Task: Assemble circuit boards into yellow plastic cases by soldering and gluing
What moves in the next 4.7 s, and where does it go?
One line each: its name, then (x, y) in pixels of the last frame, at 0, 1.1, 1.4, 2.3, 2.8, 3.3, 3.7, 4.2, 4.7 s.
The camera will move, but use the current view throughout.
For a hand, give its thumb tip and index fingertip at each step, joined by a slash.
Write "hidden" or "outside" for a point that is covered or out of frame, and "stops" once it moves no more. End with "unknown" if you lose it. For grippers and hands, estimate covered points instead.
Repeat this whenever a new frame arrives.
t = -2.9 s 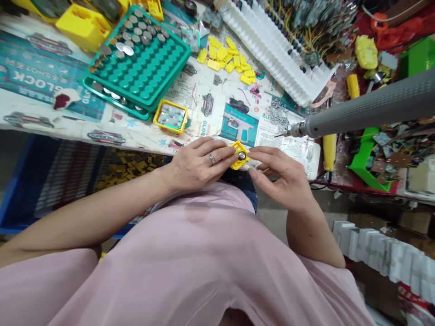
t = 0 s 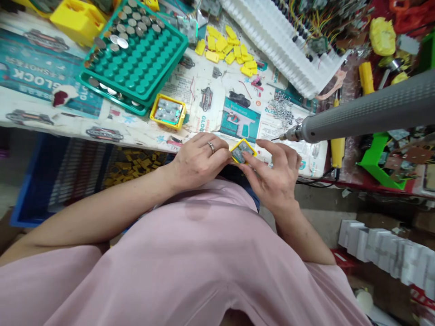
yellow plastic case: (243, 152) (244, 152) (245, 149) (231, 148) (231, 148) (231, 149) (231, 148) (233, 150) (235, 153)
small grey circuit board: (243, 152) (245, 152) (246, 149) (238, 149) (236, 148) (235, 149) (233, 148) (234, 150) (236, 153)
left hand: (232, 156)/(225, 157) (229, 158)/(236, 150) (238, 153)/(258, 129) (230, 155)/(244, 117) (230, 158)/(244, 126) (230, 157)/(243, 126) (230, 158)/(243, 122) (231, 160)/(240, 126) (228, 157)/(235, 137)
right hand: (243, 164)/(242, 154) (239, 164)/(244, 153) (243, 161)/(244, 153) (244, 160)/(238, 151) (240, 160)/(237, 152) (242, 161)/(235, 154) (233, 166)/(231, 154) (237, 159)/(232, 150) (235, 157)/(233, 147)

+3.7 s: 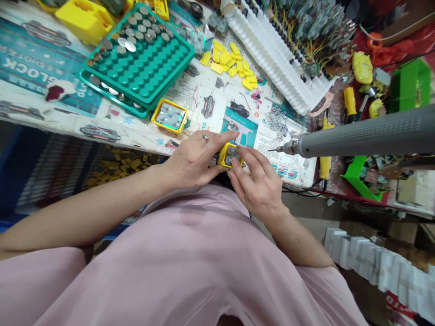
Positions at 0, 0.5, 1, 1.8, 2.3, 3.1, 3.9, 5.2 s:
left hand: (228, 165)/(245, 132) (229, 167)/(241, 136) (227, 164)/(235, 146) (228, 164)/(231, 151) (216, 157)/(234, 138) (236, 168)/(241, 124) (226, 166)/(229, 153) (225, 166)/(227, 154)
right hand: (231, 173)/(230, 161) (235, 167)/(232, 157) (234, 165)/(232, 154) (235, 162)/(236, 152) (241, 168)/(234, 161) (238, 167)/(232, 161) (239, 171)/(228, 164) (235, 166)/(229, 162)

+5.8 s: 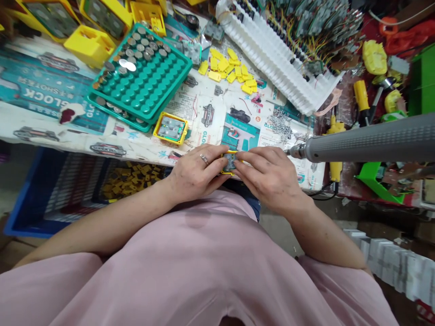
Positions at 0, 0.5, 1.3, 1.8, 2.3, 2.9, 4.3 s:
grey electric screwdriver: (367, 143) (367, 143) (367, 143) (367, 143) (367, 143) (367, 143) (431, 123)
right hand: (236, 170)/(235, 164) (236, 168)/(238, 168) (237, 168)/(238, 166) (237, 169)/(236, 164) (241, 164)/(236, 155) (237, 162)/(238, 160) outside/(405, 96)

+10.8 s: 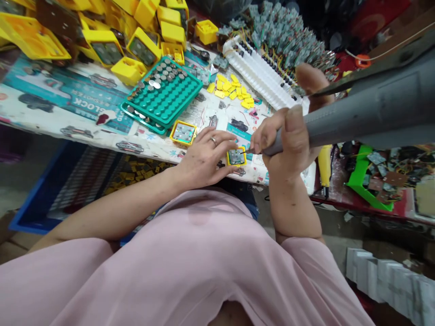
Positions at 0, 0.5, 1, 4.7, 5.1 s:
yellow plastic case: (236, 158) (237, 158) (236, 158) (220, 145) (216, 153)
small grey circuit board: (236, 158) (237, 158) (237, 158) (220, 144) hidden
grey electric screwdriver: (347, 116) (354, 109) (363, 101) (383, 148) (383, 148)
left hand: (240, 169)/(237, 152) (232, 164)/(234, 159) (233, 164)/(231, 161) (211, 134)/(226, 149) (207, 138)/(222, 151)

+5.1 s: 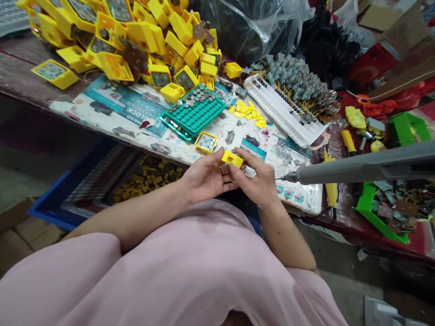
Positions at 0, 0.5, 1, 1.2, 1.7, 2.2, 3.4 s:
yellow plastic case: (232, 159) (214, 164) (195, 173) (194, 176) (178, 185) (182, 174) hidden
yellow plastic case: (206, 142) (206, 142) (206, 142) (206, 142) (206, 143) (230, 155) (222, 158)
left hand: (226, 147)/(237, 158) (215, 158)/(222, 158) (205, 170)/(210, 169) (200, 172)/(205, 178) (170, 170)/(190, 178) (202, 171)/(207, 160) (171, 185)/(168, 188)
right hand: (232, 166)/(231, 151) (220, 170)/(216, 151) (210, 183)/(196, 170) (206, 183)/(199, 172) (203, 153)/(209, 133) (239, 151)/(218, 159) (218, 166)/(221, 149)

